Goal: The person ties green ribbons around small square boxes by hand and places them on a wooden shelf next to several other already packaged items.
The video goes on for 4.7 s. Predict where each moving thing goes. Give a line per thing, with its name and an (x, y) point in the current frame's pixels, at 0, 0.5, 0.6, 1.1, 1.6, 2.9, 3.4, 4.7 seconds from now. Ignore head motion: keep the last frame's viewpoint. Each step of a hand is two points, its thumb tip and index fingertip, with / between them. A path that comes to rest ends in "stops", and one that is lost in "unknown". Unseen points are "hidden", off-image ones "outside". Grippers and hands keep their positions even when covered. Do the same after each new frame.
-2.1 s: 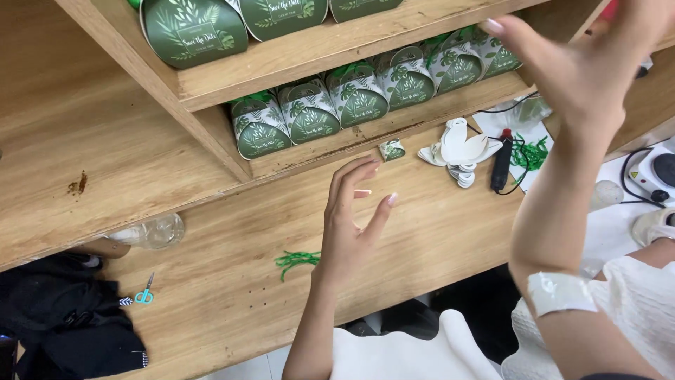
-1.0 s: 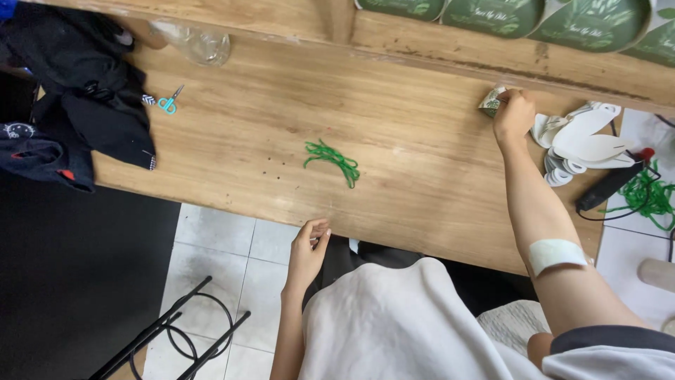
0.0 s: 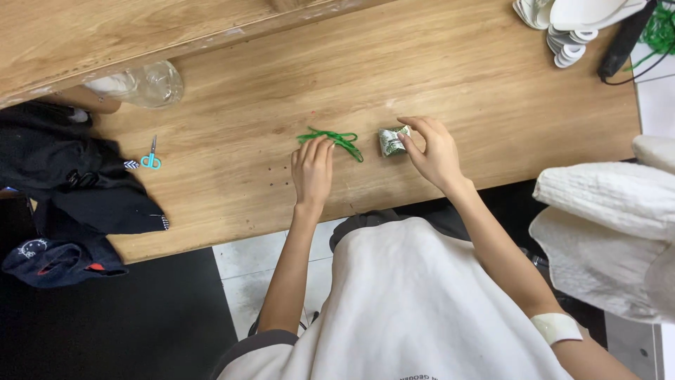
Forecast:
small green and white leaf-print box: (393, 141) (410, 139) (407, 139) (400, 138) (399, 152) (407, 148) (424, 146) (419, 151)
green ribbon: hidden (416, 141) (428, 133) (448, 152) (425, 154) (428, 149) (440, 134) (417, 140)
left hand: (332, 148)/(329, 143) (400, 139)/(399, 134) (397, 139)/(398, 126) (390, 152)/(389, 129) (384, 166)/(382, 150) (387, 145)/(391, 149) (435, 142)/(436, 128) (418, 145)/(423, 142)
right hand: (403, 139)/(402, 122) (422, 147)/(424, 150) (434, 148)/(437, 153) (444, 153)/(443, 156) (422, 152)/(424, 152) (464, 150)/(463, 148) (454, 131)/(455, 109) (433, 150)/(431, 151)

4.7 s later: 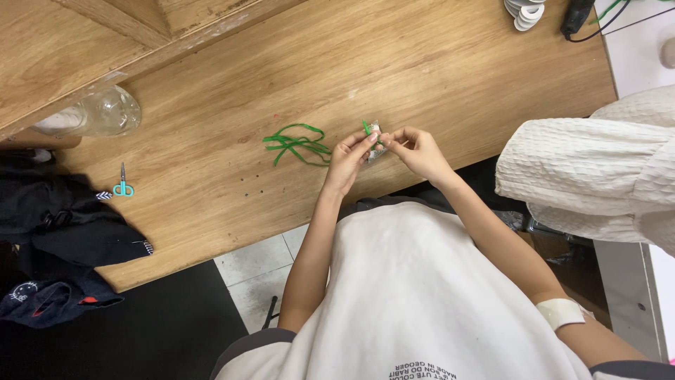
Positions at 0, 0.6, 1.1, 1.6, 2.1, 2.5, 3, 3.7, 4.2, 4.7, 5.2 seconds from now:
green ribbon: (370, 133) (368, 141) (375, 137) (372, 142) (377, 140) (379, 145) (374, 148) (380, 144) (384, 151) (378, 148) (378, 142)
left hand: (372, 139)/(377, 134) (368, 156)/(371, 148) (366, 154)/(364, 149) (323, 161)/(325, 161) (375, 153)/(360, 134) (370, 150)/(365, 142) (368, 143)/(369, 146) (378, 139)/(373, 133) (385, 147)/(388, 141) (373, 142)/(380, 140) (373, 135)/(376, 133)
right hand: (387, 141)/(387, 142) (370, 141)/(372, 126) (381, 129)/(380, 133) (415, 116)/(414, 120) (393, 147)/(380, 124) (389, 146)/(392, 140) (386, 143)/(383, 139) (390, 135)/(390, 136) (387, 140)/(387, 137) (386, 142)/(379, 137) (385, 136)/(382, 135)

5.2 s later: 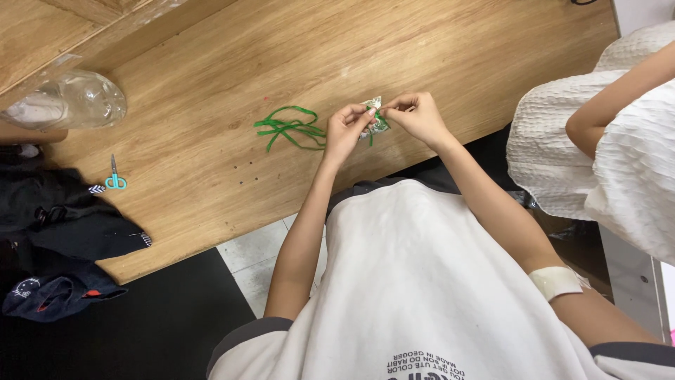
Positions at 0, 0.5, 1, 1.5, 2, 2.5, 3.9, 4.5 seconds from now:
small green and white leaf-print box: (374, 117) (373, 112) (377, 123) (368, 133) (367, 138) (368, 130) hidden hidden
left hand: (371, 112)/(374, 110) (367, 111)/(368, 108) (367, 118)/(367, 113) (361, 113)/(360, 106) (362, 122)/(363, 117) (356, 129)/(352, 125) unknown
right hand: (385, 113)/(381, 112) (384, 114)/(389, 112) (372, 125)/(368, 107) (374, 110)/(368, 106) (375, 120)/(377, 119) (386, 128)/(389, 124) unknown

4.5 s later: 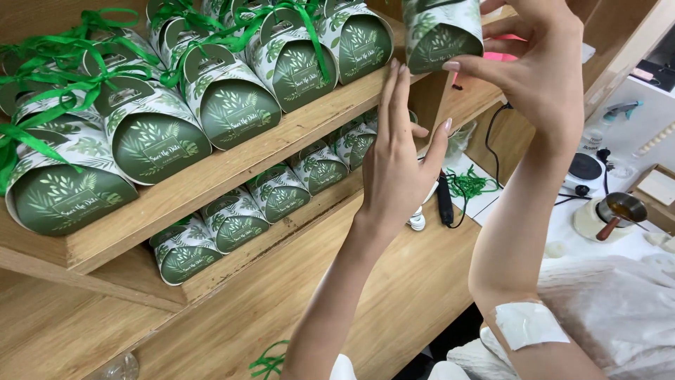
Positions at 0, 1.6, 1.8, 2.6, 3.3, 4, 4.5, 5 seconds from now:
small green and white leaf-print box: (278, 193) (278, 193) (278, 193) (301, 274) (307, 313) (314, 303) stops
green ribbon: hidden hidden hidden hidden (297, 344) (357, 319) (358, 304) (345, 297)
right hand: (453, 62)/(471, 20) (383, 160)/(389, 152) (296, 185)/(295, 173) (331, 250)/(330, 246) (328, 313)/(322, 298) (352, 318)/(353, 318) (342, 306)/(344, 303) (335, 302)/(336, 300)

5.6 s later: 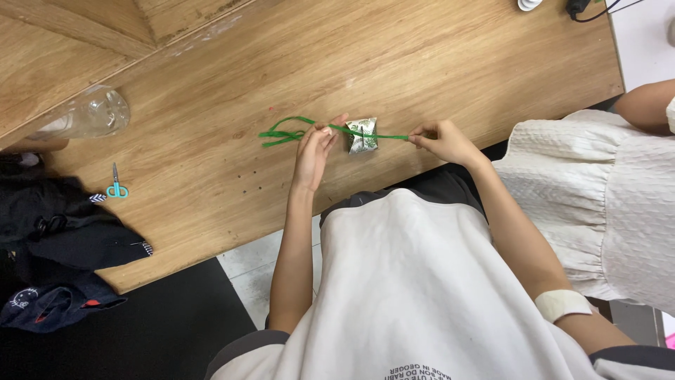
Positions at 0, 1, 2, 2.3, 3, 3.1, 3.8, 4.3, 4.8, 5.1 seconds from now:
small green and white leaf-print box: (362, 135) (362, 135) (362, 135) (362, 135) (362, 135) (362, 135) (362, 135) (348, 122) stops
green ribbon: (371, 135) (379, 119) (369, 117) (367, 118) (362, 120) (366, 125) (349, 107) (356, 113) stops
left hand: (329, 131)/(331, 131) (349, 128)/(349, 115) (369, 118)/(371, 110) (367, 115)/(370, 108) (347, 104)/(355, 106) (352, 108)/(360, 110) (360, 131)/(360, 123) (326, 132)/(333, 129) (354, 168)/(355, 168) (329, 161)/(329, 164)
right hand: (409, 140)/(410, 141) (406, 120)/(408, 113) (377, 103)/(376, 104) (376, 101)/(376, 110) (381, 130)/(381, 136) (380, 137)/(381, 141) (357, 111)/(355, 120) (368, 98)/(363, 101) (344, 57)/(346, 58) (376, 60)/(377, 62)

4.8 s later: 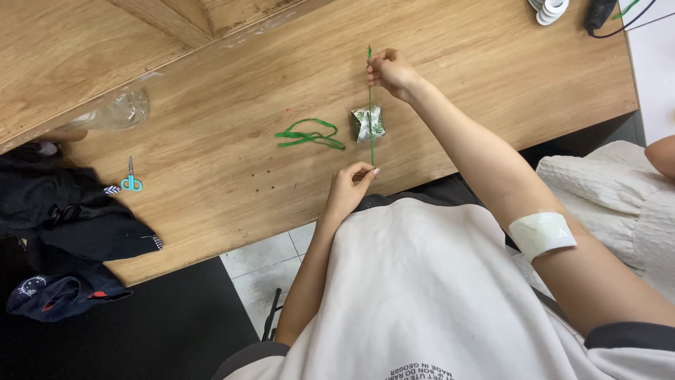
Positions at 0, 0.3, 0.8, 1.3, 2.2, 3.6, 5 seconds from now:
small green and white leaf-print box: (368, 123) (367, 125) (383, 133) (385, 130) (390, 132) (387, 130) (380, 127)
green ribbon: (370, 116) (374, 118) (391, 134) (395, 132) (388, 127) (385, 123) (379, 126)
left hand: (373, 169)/(374, 169) (348, 161)/(348, 164) (354, 145)/(348, 133) (378, 142)/(370, 140) (382, 122)/(373, 119) (383, 121)/(388, 120) (370, 125)/(370, 115)
right hand: (369, 61)/(370, 62) (399, 67)/(400, 68) (433, 130)/(440, 111) (406, 138)/(408, 131) (402, 121)/(400, 120) (394, 117)/(395, 117) (379, 137)/(376, 119)

